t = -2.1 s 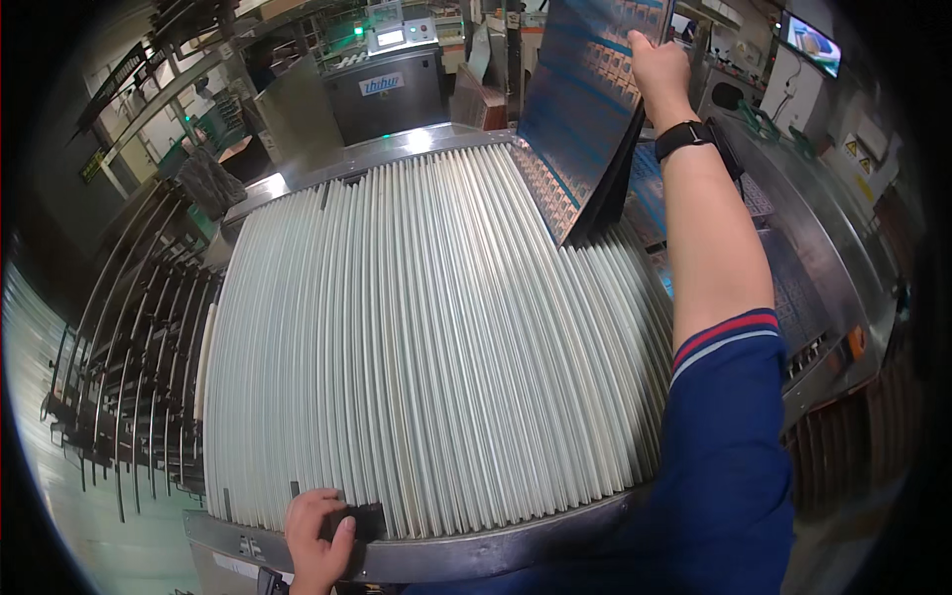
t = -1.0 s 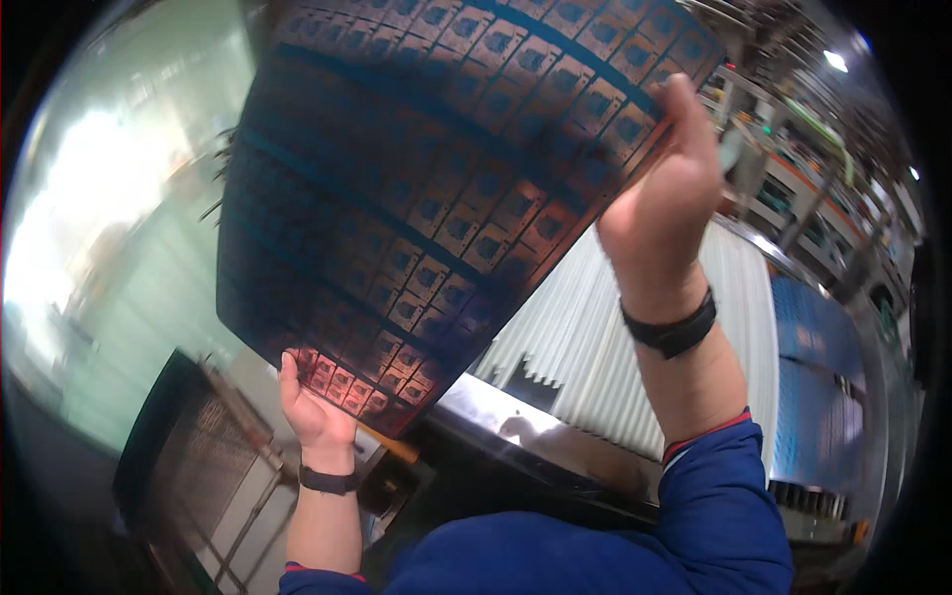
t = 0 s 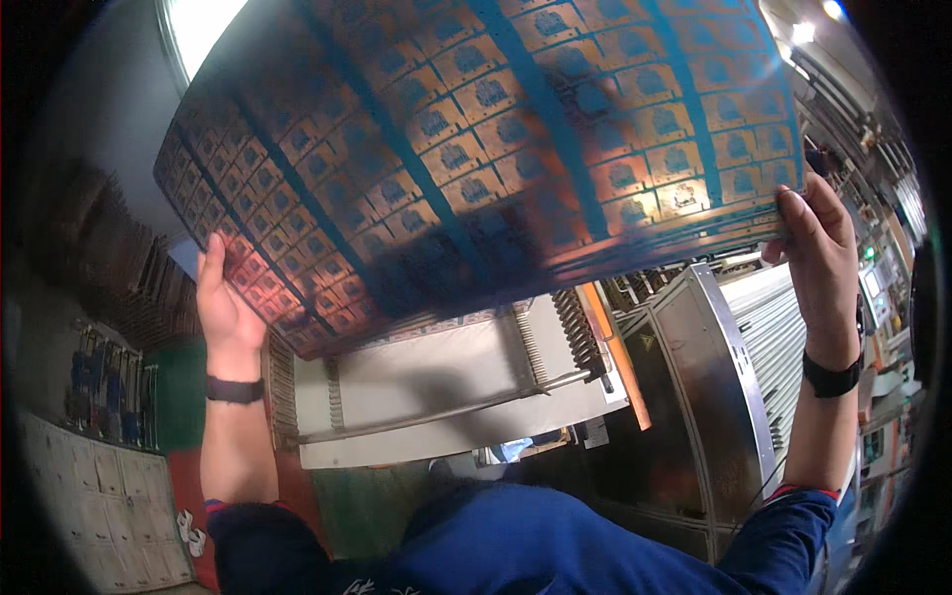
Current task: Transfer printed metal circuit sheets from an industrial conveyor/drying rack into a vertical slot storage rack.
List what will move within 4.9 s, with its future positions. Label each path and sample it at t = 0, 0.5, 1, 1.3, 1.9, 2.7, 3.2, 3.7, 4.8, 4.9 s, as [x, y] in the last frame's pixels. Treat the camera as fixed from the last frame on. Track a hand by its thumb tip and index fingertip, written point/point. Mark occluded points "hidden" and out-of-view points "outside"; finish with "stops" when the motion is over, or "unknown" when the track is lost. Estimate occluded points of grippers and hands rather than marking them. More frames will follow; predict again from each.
bunch of blue and copper circuit sheets: [476, 156] [437, 153] [389, 164] [383, 170] [402, 201] [410, 203] [384, 201] [390, 203] [423, 227] [419, 227]
left hand: [214, 237]/[230, 229] [185, 246]/[195, 240] [193, 266]/[206, 253] [201, 284]/[208, 267] [196, 288]/[202, 281] [217, 276]/[229, 265] [197, 294]/[208, 277] [197, 302]/[206, 288] [205, 301]/[208, 299] [204, 307]/[208, 306]
right hand: [784, 196]/[770, 185] [703, 199]/[702, 168] [663, 204]/[662, 192] [636, 204]/[632, 187] [580, 219]/[585, 208] [601, 233]/[605, 217] [627, 234]/[628, 212] [617, 239]/[616, 222] [559, 266]/[572, 262] [562, 269]/[572, 259]

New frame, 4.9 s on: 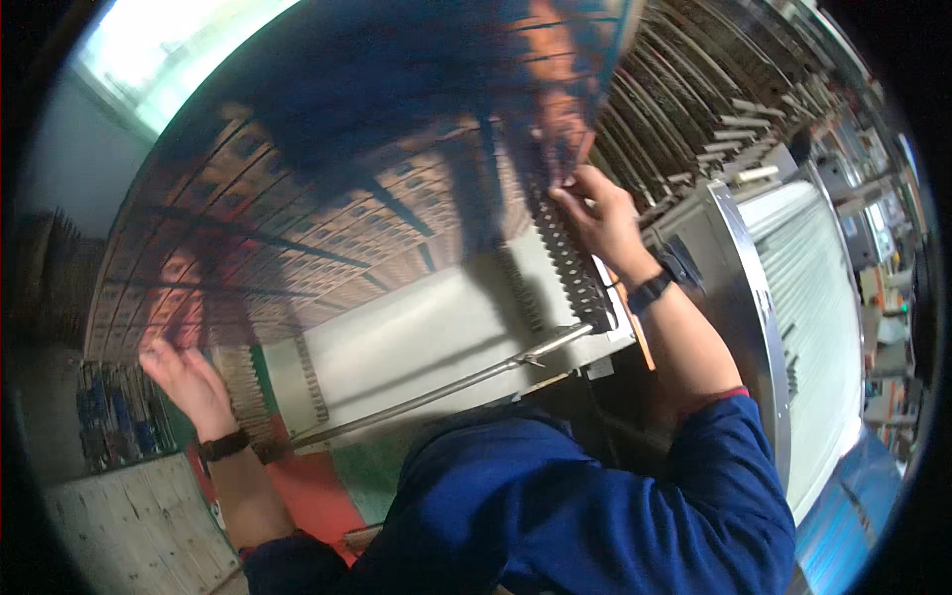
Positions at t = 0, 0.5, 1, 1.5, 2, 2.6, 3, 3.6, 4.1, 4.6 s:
bunch of blue and copper circuit sheets: [364, 171] [326, 188] [376, 180] [339, 192] [379, 176] [345, 207] [400, 212] [363, 188] [376, 200] [400, 236]
left hand: [152, 341]/[158, 333] [154, 349]/[146, 336] [151, 342]/[152, 329] [152, 356]/[153, 331] [153, 350]/[155, 334] [168, 356]/[161, 349] [162, 360]/[162, 338] [114, 344]/[81, 305] [175, 292]/[152, 253] [280, 345]/[270, 315]
right hand: [558, 196]/[569, 183] [610, 193]/[618, 184] [568, 200]/[578, 184] [616, 206]/[632, 205] [565, 210]/[574, 192] [592, 214]/[591, 206] [578, 221]/[582, 216] [617, 131]/[617, 96] [573, 108]/[569, 87] [697, 208]/[691, 199]

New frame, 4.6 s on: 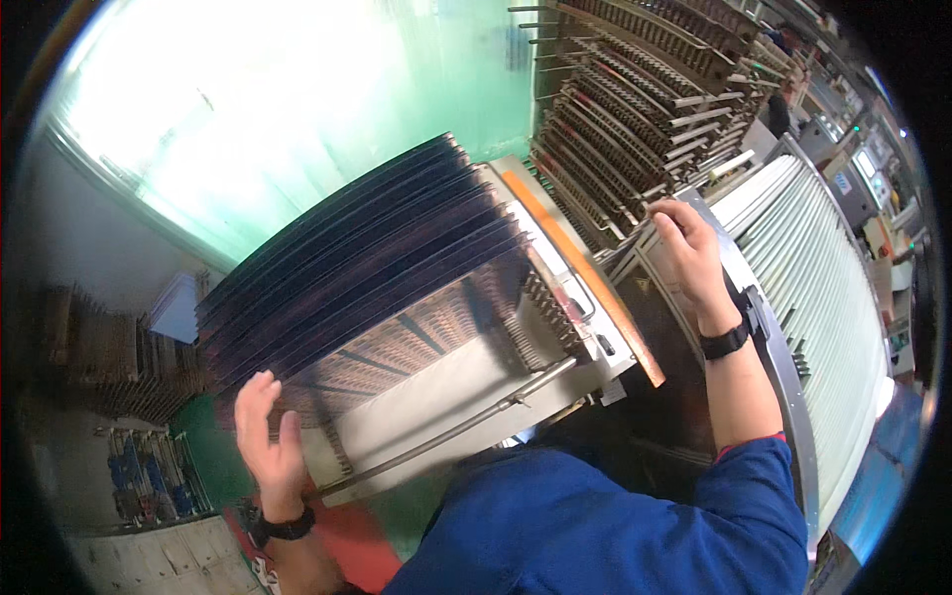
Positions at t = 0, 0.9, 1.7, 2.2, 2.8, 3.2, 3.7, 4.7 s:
blue and copper circuit sheet: [860, 521] [860, 521] hidden [826, 418] [802, 403] [797, 416] [777, 449] [771, 442]
blue and copper circuit sheet: [897, 431] [897, 431] [897, 431] [897, 431] hidden [895, 364] [818, 395] [803, 414]
blue and copper circuit sheets: hidden hidden [857, 511] [857, 511] [857, 511] [857, 511] [844, 521] [831, 349]
left hand: [289, 410]/[277, 385] [553, 369]/[568, 362] [816, 358]/[809, 364] [816, 309]/[812, 318] [801, 323]/[788, 308] [797, 299]/[793, 311] [787, 284]/[792, 311] [795, 285]/[802, 317]
right hand: [658, 220]/[651, 212] [824, 470]/[833, 468] unknown

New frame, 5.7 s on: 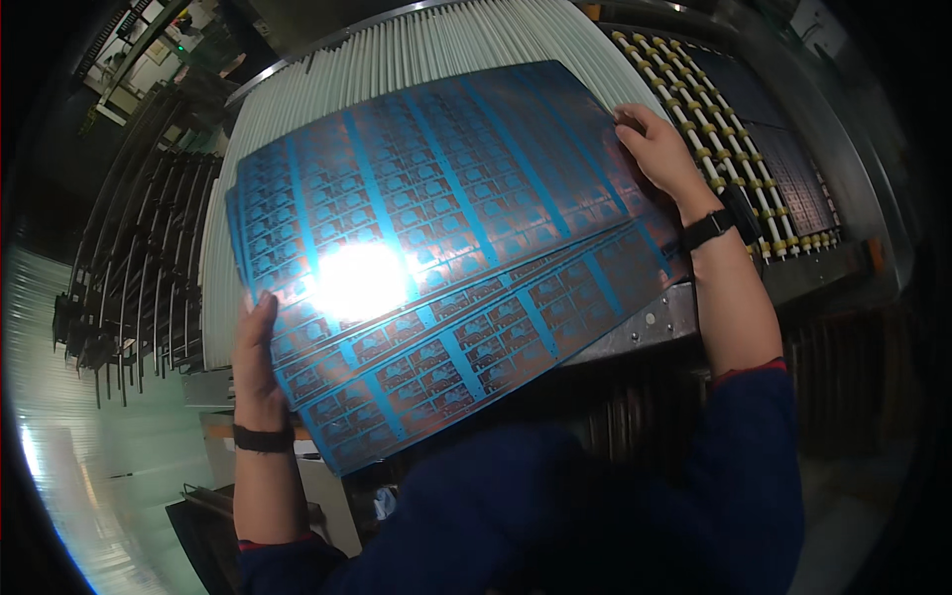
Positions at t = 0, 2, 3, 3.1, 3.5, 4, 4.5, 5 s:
blue and copper circuit sheets: [439, 201] outside outside outside outside [236, 579] [245, 584] [247, 586]
left hand: [271, 295]/[290, 272] outside outside outside outside outside stops
right hand: [619, 130]/[617, 112] [187, 512]/[182, 509] [206, 496]/[195, 493] [200, 490]/[190, 488] [212, 498]/[209, 494] [231, 510]/[228, 504] stops

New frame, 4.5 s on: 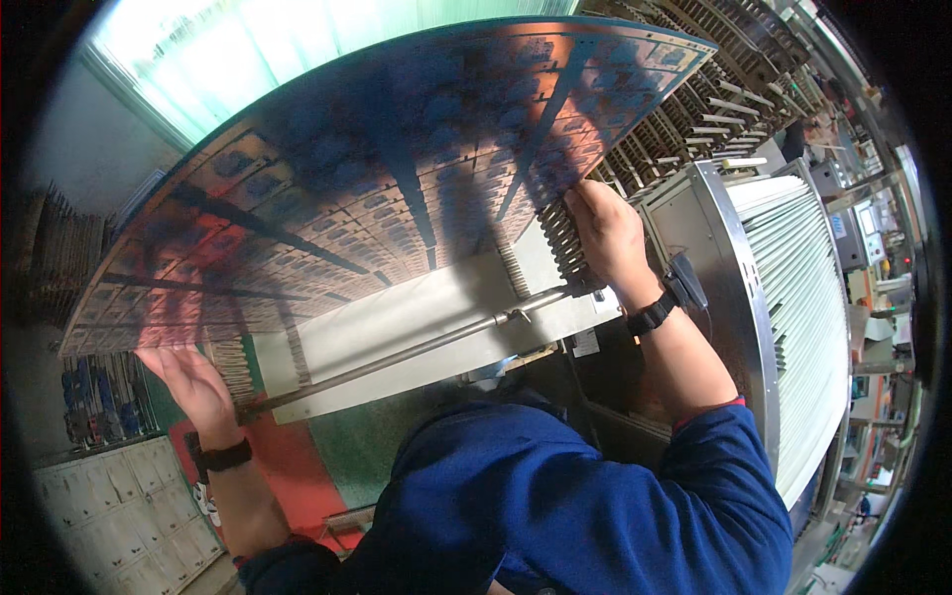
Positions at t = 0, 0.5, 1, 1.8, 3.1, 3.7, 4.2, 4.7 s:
blue and copper circuit sheets: [387, 186] [386, 192] [370, 206] [306, 190] [370, 182] stops
slotted metal storage rack: [402, 309] [402, 309] [402, 309] [402, 309] [402, 309] [382, 261] [362, 196] [376, 204]
left hand: [158, 350]/[140, 328] [159, 347]/[143, 325] [167, 323]/[163, 299] [136, 325]/[106, 307] [462, 342]/[453, 302] [488, 304]/[480, 288] [455, 242]/[445, 233] [453, 249]/[474, 225]
right hand: [572, 201]/[580, 201] [574, 202]/[583, 206] [611, 156]/[603, 141] [670, 101]/[683, 60] [727, 219]/[737, 203] [729, 228]/[737, 212] [722, 239]/[739, 214] [718, 236]/[736, 214]

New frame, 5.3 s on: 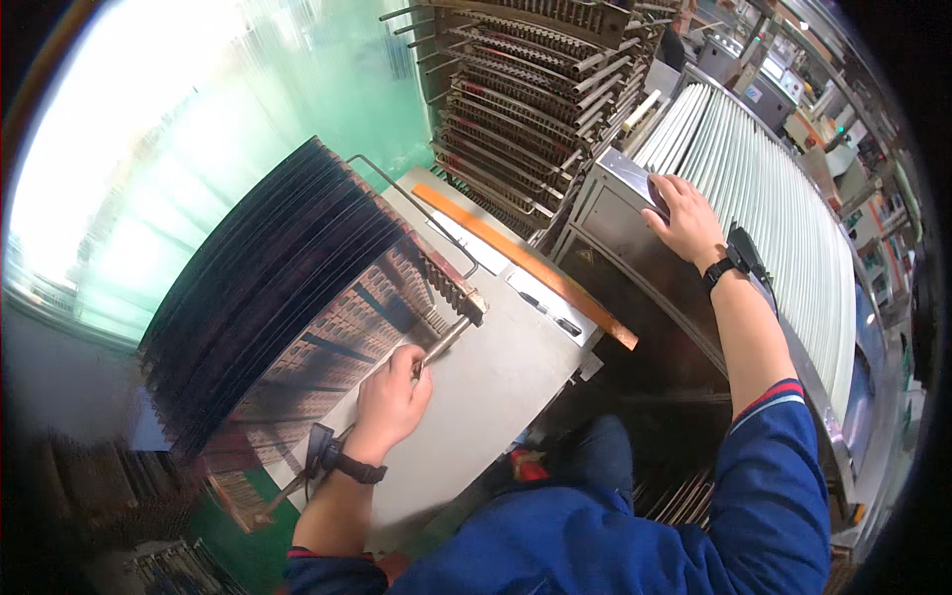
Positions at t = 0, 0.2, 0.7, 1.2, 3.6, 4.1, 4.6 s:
left hand: [425, 374]/[420, 355] [427, 380]/[427, 368] [435, 365]/[425, 354] [512, 449]/[506, 440] unknown
right hand: [651, 214]/[656, 179] [654, 214]/[659, 180] [653, 213]/[658, 176] [660, 226]/[656, 192] [746, 273]/[738, 246] [753, 283]/[744, 258] [755, 287]/[746, 265]

